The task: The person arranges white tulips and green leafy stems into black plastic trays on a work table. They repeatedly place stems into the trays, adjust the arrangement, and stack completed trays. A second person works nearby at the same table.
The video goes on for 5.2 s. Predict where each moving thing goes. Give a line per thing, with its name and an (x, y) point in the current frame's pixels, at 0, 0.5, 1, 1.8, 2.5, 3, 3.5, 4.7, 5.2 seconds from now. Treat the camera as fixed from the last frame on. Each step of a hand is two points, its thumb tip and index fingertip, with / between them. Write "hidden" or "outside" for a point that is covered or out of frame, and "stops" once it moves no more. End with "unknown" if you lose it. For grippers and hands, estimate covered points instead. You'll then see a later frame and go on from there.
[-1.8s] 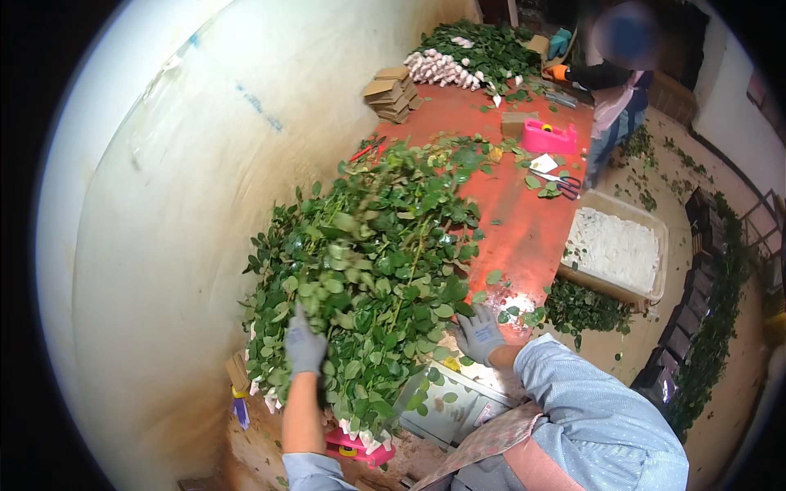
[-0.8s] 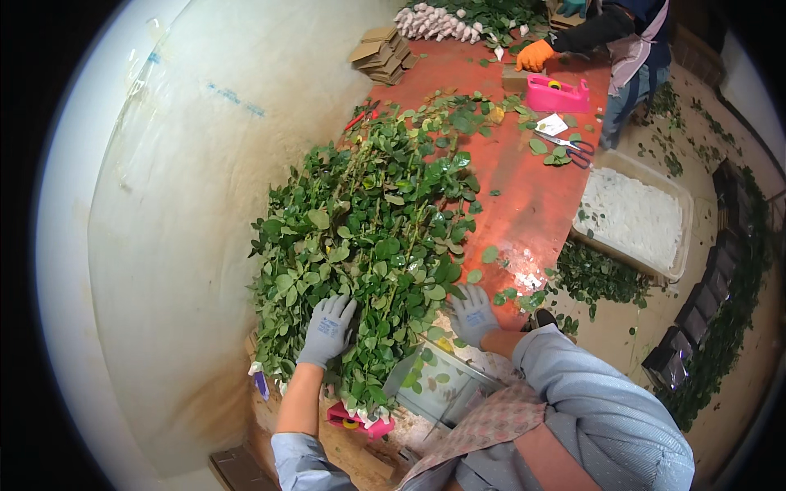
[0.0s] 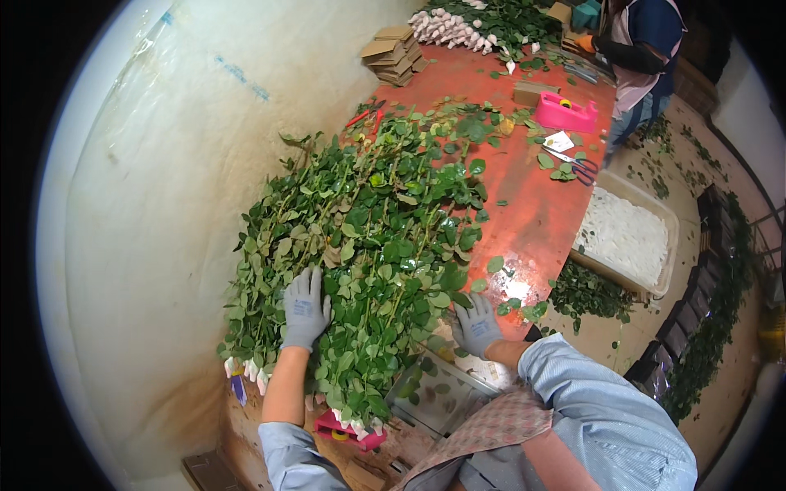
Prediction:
bunch of leafy rose stems: (322, 239) (289, 226) (283, 242) hidden hidden hidden hidden hidden hidden
bunch of leafy rose stems: hidden hidden (390, 304) (387, 288) (352, 278) (259, 234) hidden hidden hidden
bunch of leafy rose stems: hidden hidden hidden hidden hidden hidden hidden (359, 280) (330, 252)
left hand: (323, 297)/(310, 265) (266, 278)/(247, 257) (301, 291)/(274, 269) (382, 342)/(337, 309) (333, 331)/(321, 314) (218, 300)/(216, 272) (311, 285)/(271, 267) (328, 332)/(313, 302) (293, 319)/(277, 297)

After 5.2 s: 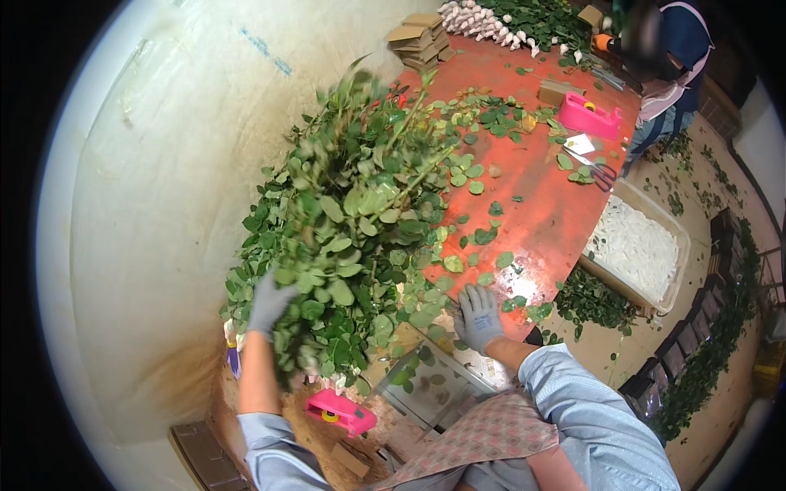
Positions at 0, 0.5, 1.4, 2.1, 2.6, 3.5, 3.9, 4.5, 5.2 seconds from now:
black corrugated wrapping sheet: hidden hidden hidden hidden hidden (442, 408) (442, 403) (462, 464) outside
left hand: (296, 290)/(283, 267) (306, 302)/(305, 289) (306, 350)/(273, 324) (418, 443)/(407, 436) (497, 462)/(495, 459) (590, 463)/(589, 461) (592, 463)/(591, 461) (567, 476)/(552, 476) outside
right hand: (459, 319)/(463, 294) (458, 318)/(462, 294) (462, 314)/(466, 293) (541, 323)/(545, 299) (578, 349)/(579, 348) (456, 407)/(446, 393) (465, 396)/(447, 388) (492, 459)/(487, 458) outside

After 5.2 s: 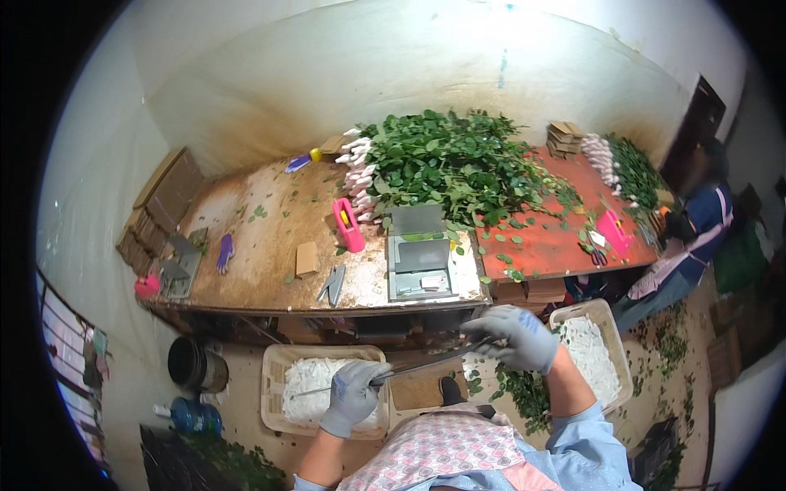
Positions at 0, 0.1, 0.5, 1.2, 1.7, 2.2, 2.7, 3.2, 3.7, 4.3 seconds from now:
black corrugated wrapping sheet: (430, 360) (444, 344) (511, 264) (436, 235) (411, 233) (427, 249) (421, 252) (412, 277) (413, 244) (414, 249)
left hand: (381, 378)/(388, 365) (392, 378)/(390, 362) (403, 355)/(401, 352) (410, 252)/(415, 250) (391, 276)/(394, 276) (394, 286)/(397, 286) (389, 286)/(390, 290) (378, 294)/(381, 291) (413, 243)/(418, 248) (415, 265)/(418, 259)
right hand: (478, 361)/(466, 329) (518, 323)/(507, 306) (607, 201)/(608, 181) (436, 204)/(433, 202) (408, 218)/(395, 207) (475, 243)/(473, 247) (420, 270)/(408, 265) (411, 284)/(397, 269) stops

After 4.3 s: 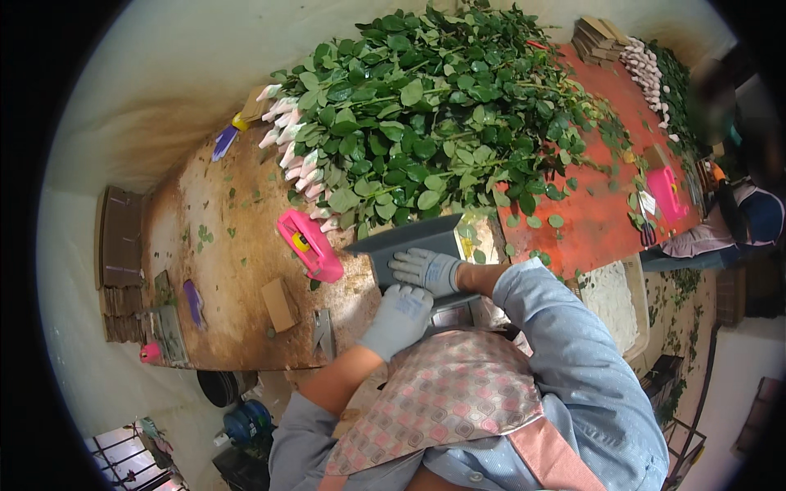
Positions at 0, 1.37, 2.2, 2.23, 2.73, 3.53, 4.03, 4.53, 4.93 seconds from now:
black corrugated wrapping sheet: (415, 260) (418, 274) (430, 264) (430, 263) (425, 265) (438, 259) (442, 253) (413, 264) (416, 267)
small brown cardboard piece: (279, 304) (279, 304) (280, 298) (281, 297) (254, 305) (420, 276) (412, 275) (401, 289) (397, 293)
left hand: (424, 313)/(426, 301) (397, 247)/(386, 232) (294, 310)/(264, 305) (295, 309)/(264, 305) (281, 303)/(258, 294) (382, 314)/(392, 299) (384, 318)/(393, 296) (392, 298)/(392, 288) (390, 299)/(390, 291)
right hand: (418, 293)/(398, 273) (417, 297)/(397, 275) (424, 296)/(404, 275) (424, 296)/(404, 274) (421, 294)/(398, 264) (422, 267)/(426, 273) (415, 268)/(426, 264) (397, 269)/(396, 263) (383, 275)/(363, 262)

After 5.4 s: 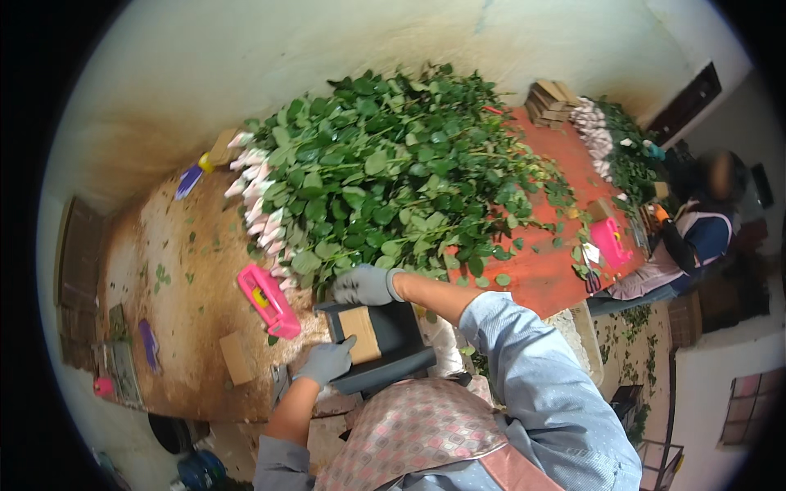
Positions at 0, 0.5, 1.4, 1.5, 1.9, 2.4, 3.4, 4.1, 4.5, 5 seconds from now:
black corrugated wrapping sheet: (381, 339) (377, 324) (382, 329) (381, 330) (379, 330) (378, 331) (374, 324) (377, 324) (377, 320) (383, 320)
leafy pink rose stem: hidden (403, 243) (427, 316) (427, 317) (436, 344) (435, 342) (444, 325) (442, 334) stops
leafy pink rose stem: hidden hidden hidden hidden hidden hidden hidden (417, 248) (437, 203) (433, 299)
white mesh bud sleeve: hidden hidden (348, 330) (345, 329) (358, 363) (354, 362) hidden hidden hidden hidden
white mesh bud sleeve: hidden hidden hidden hidden hidden hidden hidden hidden (331, 261) (342, 320)
left hand: (347, 356)/(354, 339) (347, 353)/(354, 335) (349, 359)/(354, 340) (350, 359)/(355, 341) (340, 363)/(341, 355) (334, 367)/(332, 365) (363, 386)/(373, 362) stops
right hand: (346, 295)/(346, 289) (408, 233)/(408, 229) (430, 323)/(428, 312) (391, 331)/(384, 318) (378, 355)/(365, 350) (373, 352)/(359, 346) (367, 344)/(359, 340) (412, 267)/(414, 262) (449, 204)/(445, 191) (449, 303)/(448, 296)

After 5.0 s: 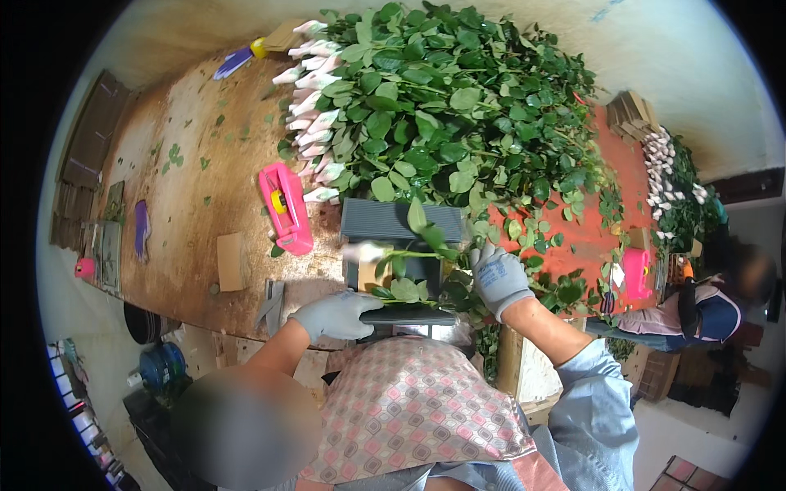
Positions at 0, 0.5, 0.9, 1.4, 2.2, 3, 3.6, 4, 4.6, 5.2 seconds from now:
black corrugated wrapping sheet: (403, 264) (403, 263) (397, 269) (390, 276) (394, 262) (388, 266) (405, 256) (409, 256) (399, 262) (394, 272)
leafy pink rose stem: (464, 260) (464, 277) (451, 284) (453, 285) (461, 283) (467, 287) (467, 287) hidden hidden hidden
leafy pink rose stem: hidden hidden hidden hidden hidden (445, 191) (499, 137) (465, 251) (461, 268) (455, 274)
white mesh bud sleeve: (362, 252) (366, 276) (361, 288) (358, 288) (289, 276) stops
white mesh bud sleeve: hidden hidden hidden hidden hidden hidden (372, 162) (341, 257) (361, 268) (365, 271)
left hand: (368, 329)/(378, 305) (372, 333)/(381, 309) (367, 325)/(377, 299) (326, 287)/(330, 280) (377, 343)/(381, 302) (378, 338)/(380, 301) (384, 333)/(382, 298) (387, 333)/(385, 296) (383, 337)/(381, 296) (344, 274)/(341, 269)
right hand: (482, 272)/(483, 263) (415, 288)/(409, 272) (384, 291)/(374, 279) (380, 291)/(374, 275) (381, 289)/(376, 283) (441, 202)/(440, 191) (512, 137)/(507, 118) (500, 255)/(496, 238) (392, 274)/(380, 261) (385, 271)/(374, 260)

